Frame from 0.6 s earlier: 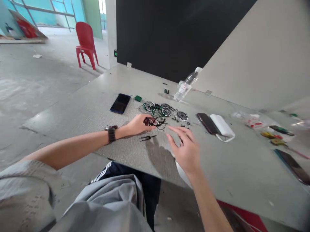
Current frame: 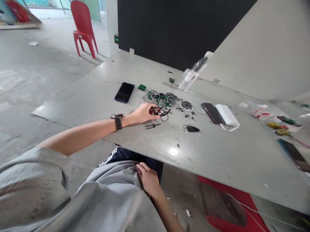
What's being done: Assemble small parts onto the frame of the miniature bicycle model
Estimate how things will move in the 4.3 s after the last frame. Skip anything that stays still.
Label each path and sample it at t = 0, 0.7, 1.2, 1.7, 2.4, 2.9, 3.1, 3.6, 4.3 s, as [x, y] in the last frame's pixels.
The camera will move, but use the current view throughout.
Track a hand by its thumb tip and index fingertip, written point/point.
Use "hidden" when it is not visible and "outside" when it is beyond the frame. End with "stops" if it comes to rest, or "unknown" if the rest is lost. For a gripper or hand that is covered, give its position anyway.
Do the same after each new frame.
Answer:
dark red and black miniature bicycle frame: [158, 111] [159, 113] [159, 113] [159, 112] [167, 113] [166, 114] [165, 112] [164, 110] [161, 105]
left hand: [160, 117]/[159, 113] [161, 118]/[160, 115] [161, 118]/[160, 115] [161, 117]/[160, 115] [168, 118]/[167, 117] [169, 118]/[167, 118] [170, 116]/[167, 117] [170, 112]/[165, 113] [168, 107]/[164, 108]
right hand: [138, 170]/[136, 166] [138, 165]/[135, 165] [157, 161]/[151, 159] [178, 108]/[175, 106] [176, 114]/[174, 111] [175, 114]/[173, 111] [177, 114]/[177, 109] [188, 107]/[184, 107] [192, 108]/[187, 106]

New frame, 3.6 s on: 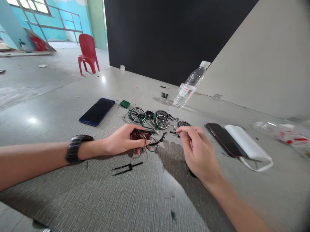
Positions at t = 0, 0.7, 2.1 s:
dark red and black miniature bicycle frame: [145, 137] [139, 130] [139, 128]
left hand: [152, 142]/[148, 141] [149, 132]/[146, 133] [151, 132]/[145, 131]
right hand: [181, 133]/[176, 132] [188, 133]/[182, 130] [157, 151]/[147, 143]

